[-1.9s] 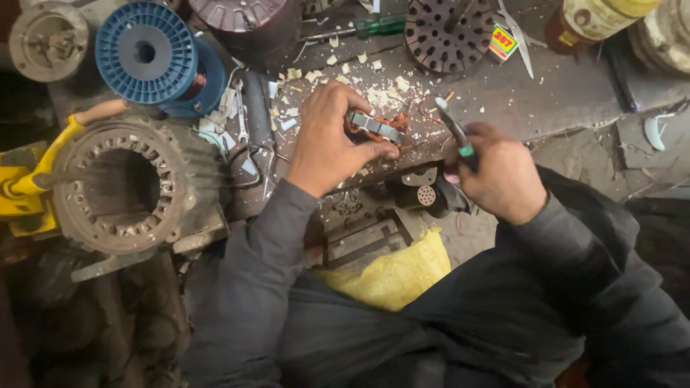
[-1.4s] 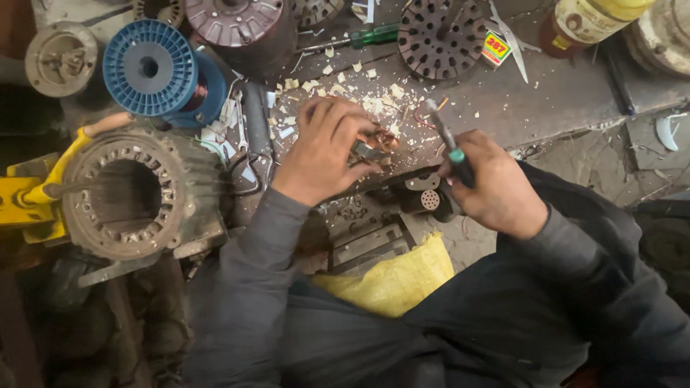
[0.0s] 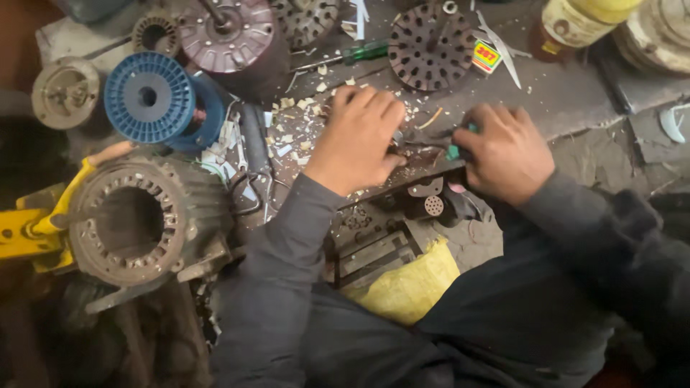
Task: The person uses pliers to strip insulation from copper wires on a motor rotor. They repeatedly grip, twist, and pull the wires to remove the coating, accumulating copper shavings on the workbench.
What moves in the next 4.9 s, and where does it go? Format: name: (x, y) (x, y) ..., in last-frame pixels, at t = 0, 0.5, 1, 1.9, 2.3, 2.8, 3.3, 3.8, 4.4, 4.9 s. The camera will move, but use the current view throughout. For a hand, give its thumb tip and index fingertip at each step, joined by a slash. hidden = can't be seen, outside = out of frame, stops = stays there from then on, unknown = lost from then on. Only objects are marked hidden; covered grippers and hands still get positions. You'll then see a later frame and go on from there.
copper-wound motor rotor with shaft: (372, 127) (364, 129) (380, 112) (349, 133) (345, 140) (346, 147) (346, 147) (354, 141) (362, 99) (355, 97)
pliers with green and black handles: (447, 143) (441, 168) (448, 147) (453, 127) (427, 149) (427, 170) (427, 168) (429, 167) (443, 132) (455, 129)
left hand: (403, 162)/(400, 115) (391, 167)/(402, 121) (405, 149)/(382, 89) (367, 181)/(342, 120) (374, 174)/(344, 135) (374, 179)/(356, 142) (375, 180)/(356, 138) (386, 175)/(370, 133) (383, 110)/(364, 84) (397, 145)/(364, 80)
right hand: (469, 161)/(461, 145) (442, 199)/(438, 179) (454, 179)/(459, 158) (487, 153)/(472, 125) (441, 172)/(426, 156) (457, 197)/(430, 169) (458, 197)/(431, 165) (444, 183)/(430, 157) (463, 158)/(457, 132) (478, 154)/(470, 124)

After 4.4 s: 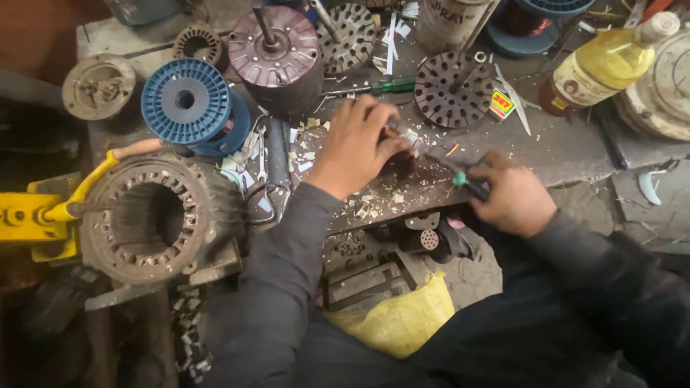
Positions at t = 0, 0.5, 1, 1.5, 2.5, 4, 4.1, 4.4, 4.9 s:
copper-wound motor rotor with shaft: (388, 135) (381, 132) (380, 164) (383, 166) (391, 169) (390, 181) (387, 182) (391, 179) (389, 186)
pliers with green and black handles: (455, 174) (468, 171) (451, 203) (445, 214) (453, 218) (457, 207) (455, 209) (454, 206) (457, 214)
left hand: (406, 146)/(391, 122) (415, 179)/(392, 119) (392, 208)/(392, 156) (398, 213)/(400, 162) (410, 216)/(410, 169) (414, 216)/(406, 178) (409, 214)/(402, 177) (417, 211)/(414, 178) (415, 218)/(409, 186)
right hand: (472, 199)/(468, 176) (487, 196)/(482, 169) (459, 231)/(452, 204) (464, 241)/(445, 211) (476, 248)/(446, 214) (472, 231)/(458, 207) (471, 232)/(459, 207) (472, 235)/(459, 208) (485, 239)/(456, 209)

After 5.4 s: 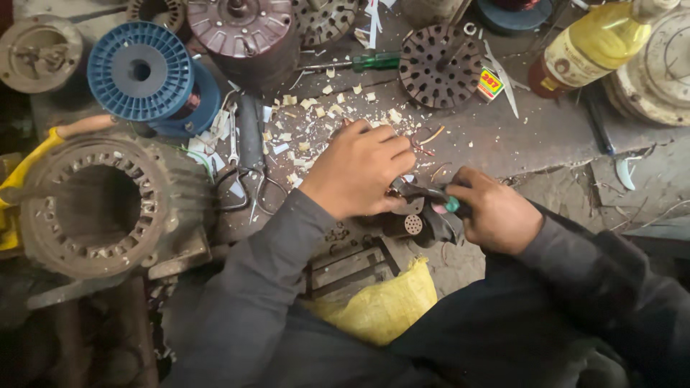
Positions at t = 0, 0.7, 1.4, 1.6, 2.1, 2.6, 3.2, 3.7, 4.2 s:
copper-wound motor rotor with shaft: (377, 170) (375, 157) (367, 157) (359, 168) (323, 174) (335, 170) (346, 159) (334, 152) (342, 147)
pliers with green and black handles: (444, 198) (448, 196) (444, 179) (455, 173) (420, 191) (407, 197) (426, 184) (429, 176) (416, 137)
left hand: (399, 205)/(400, 167) (399, 197)/(407, 155) (391, 192)/(378, 149) (382, 200)/(364, 161) (339, 189)/(320, 160) (350, 200)/(341, 167) (363, 202)/(356, 163) (348, 165)/(320, 110) (335, 114)/(309, 109)
right hand: (461, 217)/(438, 195) (453, 221)/(424, 200) (458, 200)/(451, 179) (470, 189)/(464, 176) (435, 219)/(420, 192) (420, 220)/(409, 196) (433, 208)/(431, 187) (420, 200)/(413, 183) (394, 168)/(389, 150)

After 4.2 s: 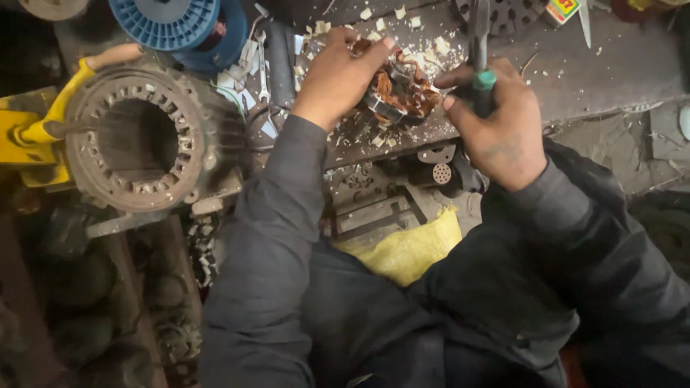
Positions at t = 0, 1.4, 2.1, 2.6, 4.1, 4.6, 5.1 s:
copper-wound motor rotor with shaft: (390, 82) (379, 82) (367, 91) (381, 101) (393, 95) (396, 97) (389, 91)
pliers with green and black handles: (482, 70) (453, 80) (476, 92) (481, 122) (480, 146) (484, 142) (491, 111)
left hand: (386, 42)/(354, 38) (337, 115)/(318, 97) (370, 47)/(344, 47) (385, 58)/(343, 59) (413, 58)/(378, 40) (419, 64)/(383, 39) (410, 51)/(372, 35)
right hand: (450, 107)/(447, 85) (420, 97)/(432, 100) (474, 123)/(468, 92) (497, 149)/(487, 118) (489, 174)/(456, 160) (495, 163)/(483, 138) (513, 127)/(501, 112)

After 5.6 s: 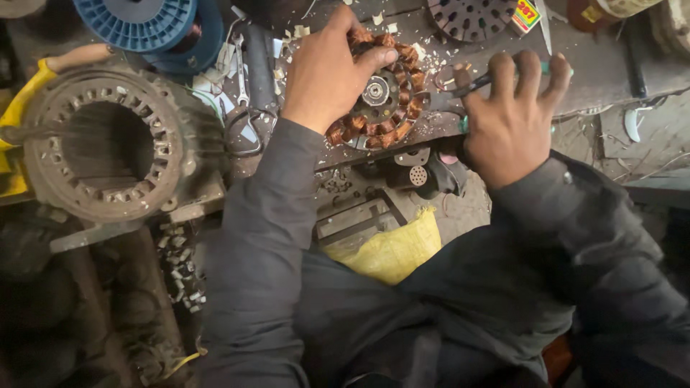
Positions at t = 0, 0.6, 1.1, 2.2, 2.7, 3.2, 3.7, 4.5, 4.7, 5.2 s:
copper-wound motor rotor with shaft: (375, 92) (411, 77) (392, 67) (344, 53) (304, 52) (292, 86) (304, 112) (336, 92) (348, 57) (334, 60)
pliers with green and black handles: (469, 101) (472, 151) (441, 147) (437, 97) (423, 126) (419, 137) (425, 147) (423, 167) (430, 112) (450, 75)
left hand: (393, 54)/(356, 32) (349, 48)/(365, 18) (392, 32)/(374, 27) (271, 25)/(292, 21) (199, 50)/(251, 16) (182, 58)/(245, 61) (195, 58)/(274, 39) (270, 49)/(284, 17) (321, 32)/(311, 29) (261, 48)/(247, 16)
right hand: (482, 117)/(469, 93) (463, 174)/(433, 157) (427, 165)/(410, 155) (442, 122)/(435, 102) (399, 157)/(383, 126) (423, 161)/(411, 135) (430, 170)/(423, 157) (428, 194)/(381, 168) (427, 122)/(427, 104) (453, 105)/(454, 95)

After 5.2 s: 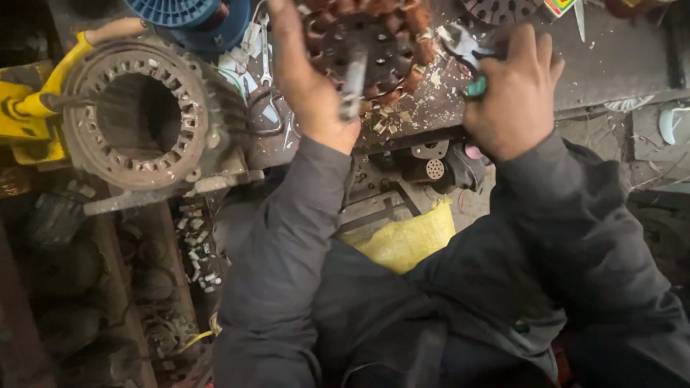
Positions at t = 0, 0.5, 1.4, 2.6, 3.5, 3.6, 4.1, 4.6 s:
copper-wound motor rotor with shaft: (364, 43) (320, 69) (403, 74) (369, 74) (383, 83) (385, 81) (384, 80) (377, 80)
pliers with green and black handles: (479, 65) (437, 94) hidden hidden (439, 67) stops
left hand: (295, 28)/outside (219, 43)/(282, 25) (357, 45)/(370, 53) (383, 98)/(361, 37) (380, 95)/(369, 35) (389, 106)/(370, 37) (407, 113)/(374, 46) (400, 106)/(367, 44)
right hand: (481, 95)/(483, 85) (439, 116)/(443, 95) (439, 77)/(421, 67) (394, 87)/(398, 74) (416, 67)/(406, 64) (413, 70)/(407, 63) (418, 72)/(422, 75) (408, 94)/(430, 104)

